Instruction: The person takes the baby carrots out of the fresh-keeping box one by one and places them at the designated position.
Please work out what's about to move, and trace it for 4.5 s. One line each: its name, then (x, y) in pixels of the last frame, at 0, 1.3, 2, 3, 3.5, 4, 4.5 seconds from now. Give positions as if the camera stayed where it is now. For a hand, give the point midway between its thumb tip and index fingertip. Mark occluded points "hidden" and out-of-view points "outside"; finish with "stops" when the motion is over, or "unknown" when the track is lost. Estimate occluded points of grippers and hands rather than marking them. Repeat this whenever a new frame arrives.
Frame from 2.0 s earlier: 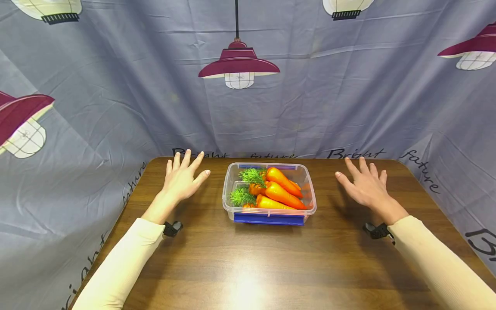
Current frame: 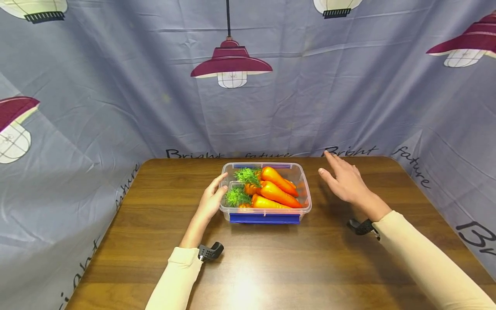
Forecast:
orange carrot with green top: (278, 195) (274, 192) (286, 166) (316, 195) (307, 198) stops
right hand: (328, 160) (273, 191) (292, 155) (321, 182) (317, 182) (327, 173) (312, 159)

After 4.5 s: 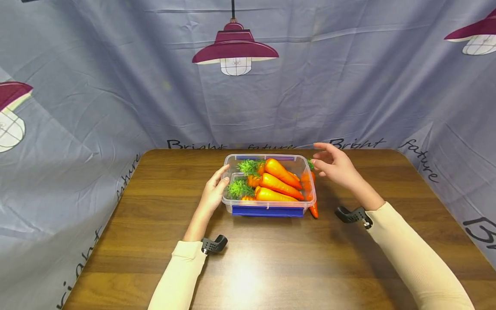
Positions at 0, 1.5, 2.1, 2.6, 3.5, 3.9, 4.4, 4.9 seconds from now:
orange carrot with green top: (281, 173) (279, 171) (282, 167) (295, 158) (341, 173) (331, 185) (325, 192) (324, 192)
right hand: (318, 152) (280, 167) (283, 162) (300, 150) (348, 160) (335, 173) (330, 179) (333, 177)

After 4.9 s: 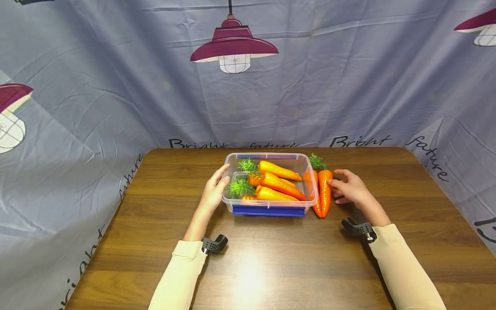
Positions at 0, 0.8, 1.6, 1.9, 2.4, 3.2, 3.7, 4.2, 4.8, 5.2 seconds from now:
orange carrot with green top: (281, 185) (281, 185) (274, 182) (274, 182) (274, 179) (311, 164) (336, 179) (342, 189) (336, 190) (337, 187)
right hand: (337, 176) (297, 156) (276, 179) (277, 179) (276, 176) (319, 148) (349, 163) (349, 175) (350, 177) (355, 173)

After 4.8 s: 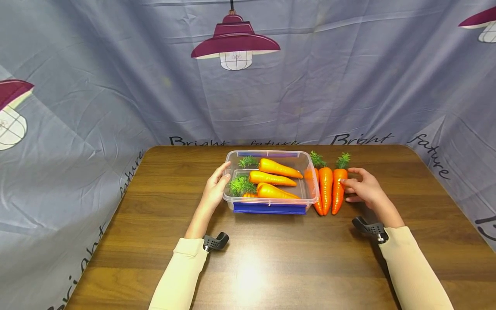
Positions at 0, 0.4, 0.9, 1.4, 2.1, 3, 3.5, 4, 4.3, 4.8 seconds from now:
orange carrot with green top: (275, 192) (275, 192) (275, 192) (275, 192) (273, 192) (282, 171) (294, 163) (337, 173) (358, 178) (359, 190)
right hand: (351, 175) (356, 171) (319, 158) (282, 177) (278, 191) (289, 157) (303, 149) (346, 159) (367, 166) (366, 179)

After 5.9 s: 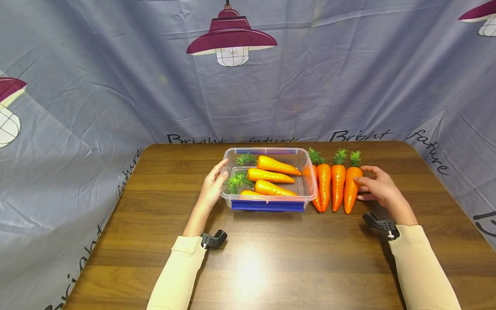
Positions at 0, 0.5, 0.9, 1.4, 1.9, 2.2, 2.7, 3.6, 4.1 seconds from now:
orange carrot with green top: (273, 189) (273, 189) (273, 189) (273, 189) (273, 189) (268, 188) (269, 188) (268, 184) (281, 169)
right hand: (364, 173) (372, 169) (341, 156) (279, 165) (270, 182) (272, 187) (273, 187) (272, 183) (282, 161)

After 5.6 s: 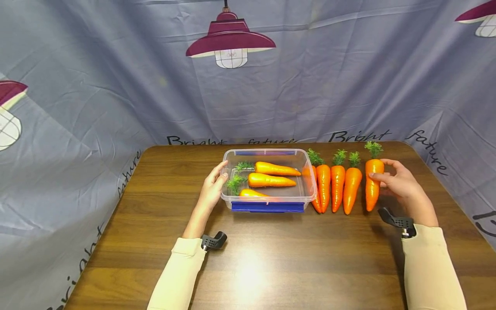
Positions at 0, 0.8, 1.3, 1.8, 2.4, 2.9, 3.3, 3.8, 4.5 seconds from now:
orange carrot with green top: (255, 195) (255, 195) (255, 195) (255, 195) (255, 195) (255, 195) (247, 193) stops
right hand: (377, 168) (379, 175) (382, 173) (371, 157) (292, 160) (257, 181) (252, 190) stops

